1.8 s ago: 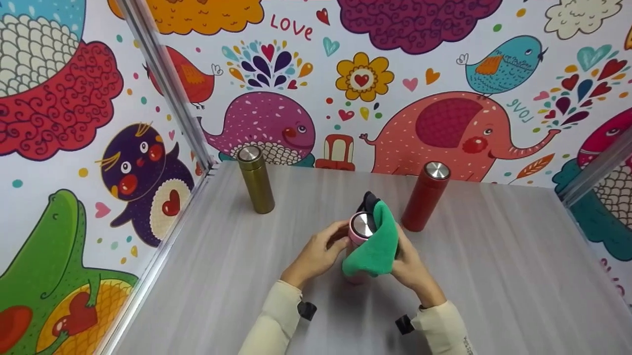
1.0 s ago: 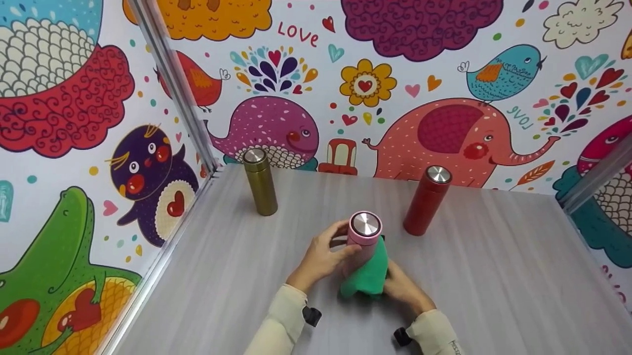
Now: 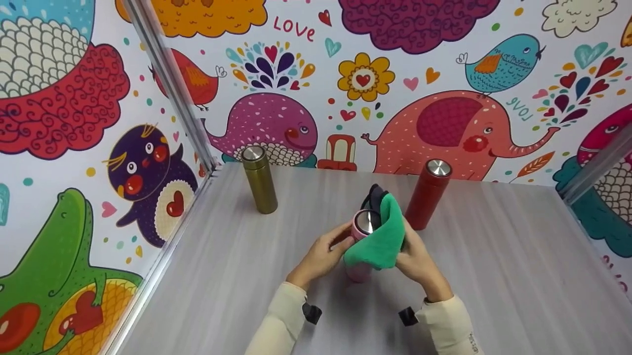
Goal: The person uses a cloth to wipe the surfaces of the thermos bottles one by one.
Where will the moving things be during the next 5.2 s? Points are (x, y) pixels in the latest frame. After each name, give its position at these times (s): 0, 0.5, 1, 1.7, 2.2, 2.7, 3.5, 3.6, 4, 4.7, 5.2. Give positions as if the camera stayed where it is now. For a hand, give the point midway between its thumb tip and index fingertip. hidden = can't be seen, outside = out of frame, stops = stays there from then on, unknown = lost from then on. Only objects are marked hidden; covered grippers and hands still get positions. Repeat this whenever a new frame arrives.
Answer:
green cloth with black trim: (381, 238) (380, 253) (371, 270) (384, 243) (386, 241) (374, 262) (384, 244) (389, 240) (391, 240) (381, 233) (393, 246)
right hand: (382, 232) (375, 255) (369, 268) (380, 245) (384, 238) (373, 262) (383, 248) (386, 245) (393, 240) (369, 233) (381, 246)

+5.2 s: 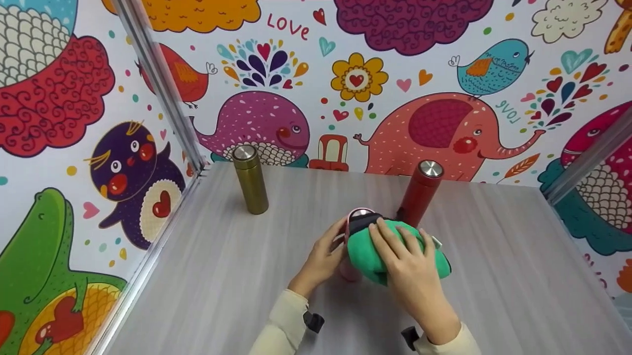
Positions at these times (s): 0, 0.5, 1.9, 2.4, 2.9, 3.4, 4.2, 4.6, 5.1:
pink thermos bottle: (353, 250) hidden (350, 236) (335, 241) (322, 236) (326, 246) (322, 244) (320, 243) (320, 252)
green cloth with black trim: (387, 248) (367, 236) (421, 267) (398, 268) (381, 285) (387, 270) (377, 281) (373, 285) (378, 272)
left hand: (352, 233) (348, 246) (338, 235) (314, 242) (301, 240) (308, 247) (302, 249) (298, 247) (302, 255)
right hand: (376, 247) (353, 239) (434, 261) (409, 263) (393, 280) (395, 267) (391, 276) (384, 282) (390, 269)

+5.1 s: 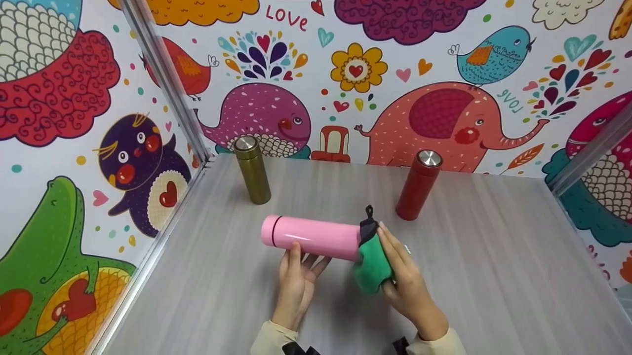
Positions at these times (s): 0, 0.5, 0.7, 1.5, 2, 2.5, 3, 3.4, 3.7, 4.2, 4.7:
pink thermos bottle: (316, 238) (313, 234) (312, 230) (310, 161) (324, 172) stops
green cloth with black trim: (372, 258) (370, 268) (370, 272) (386, 276) (399, 276) (401, 278) (407, 274) (408, 277) (417, 278) (432, 281) (438, 284)
left hand: (299, 242) (296, 240) (294, 235) (298, 161) (319, 165) (318, 171) (312, 233) (318, 241) (355, 202) (422, 162) (419, 168)
right hand: (384, 255) (382, 263) (381, 267) (399, 271) (411, 273) (414, 276) (420, 273) (421, 275) (430, 277) (446, 279) (452, 283)

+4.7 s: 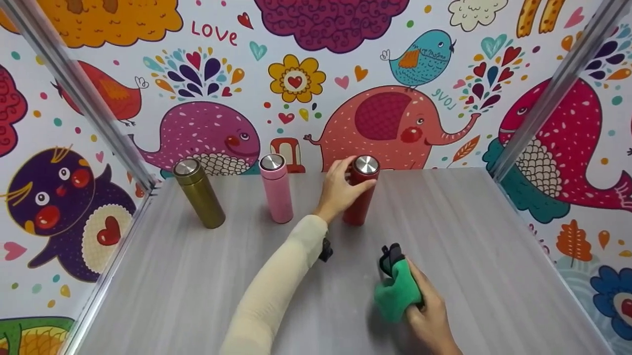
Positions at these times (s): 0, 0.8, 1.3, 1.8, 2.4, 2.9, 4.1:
red thermos bottle: (360, 191) (322, 259) stops
green cloth with black trim: (397, 287) (375, 281) (349, 249) (342, 259) (338, 279) (339, 250) (332, 278)
left hand: (366, 173) (326, 241) (324, 244) (323, 245) (317, 248) (313, 246) (312, 246)
right hand: (410, 284) (387, 279) (359, 247) (340, 262) (336, 270) (340, 249) (331, 273)

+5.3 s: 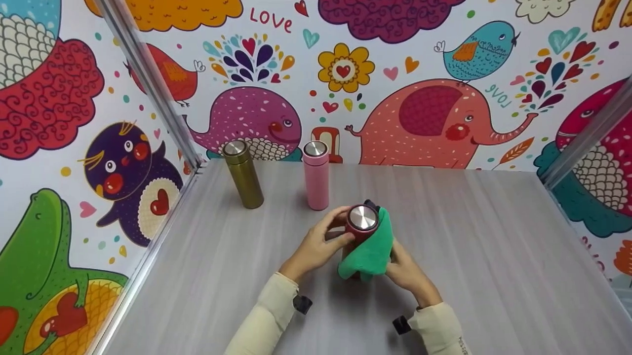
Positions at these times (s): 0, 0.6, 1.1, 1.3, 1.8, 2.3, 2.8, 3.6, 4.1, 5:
green cloth with black trim: (372, 248) (364, 264) (379, 238) (379, 237) (371, 253) (366, 267) (377, 241) (384, 238) (372, 232) (367, 232)
right hand: (368, 248) (364, 257) (376, 239) (377, 237) (366, 253) (367, 262) (373, 241) (365, 246) (367, 228) (357, 232)

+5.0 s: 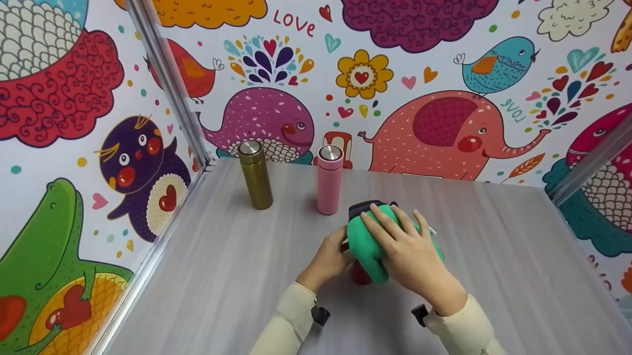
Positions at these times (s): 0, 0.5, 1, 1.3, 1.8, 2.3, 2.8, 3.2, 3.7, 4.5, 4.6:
red thermos bottle: (362, 257) (366, 249) (337, 236) (327, 235) (332, 238) (325, 231) (328, 235) (327, 235) stops
green cloth with black trim: (382, 239) (400, 241) (424, 260) (422, 264) (400, 265) (392, 277) (394, 264) (394, 258) (389, 273) (388, 259) (386, 264)
left hand: (364, 241) (365, 236) (313, 233) (291, 236) (295, 239) (289, 236) (294, 238) (292, 238) (288, 236) stops
right hand: (372, 238) (392, 240) (429, 254) (431, 258) (408, 258) (399, 272) (404, 258) (400, 250) (395, 265) (397, 253) (395, 257)

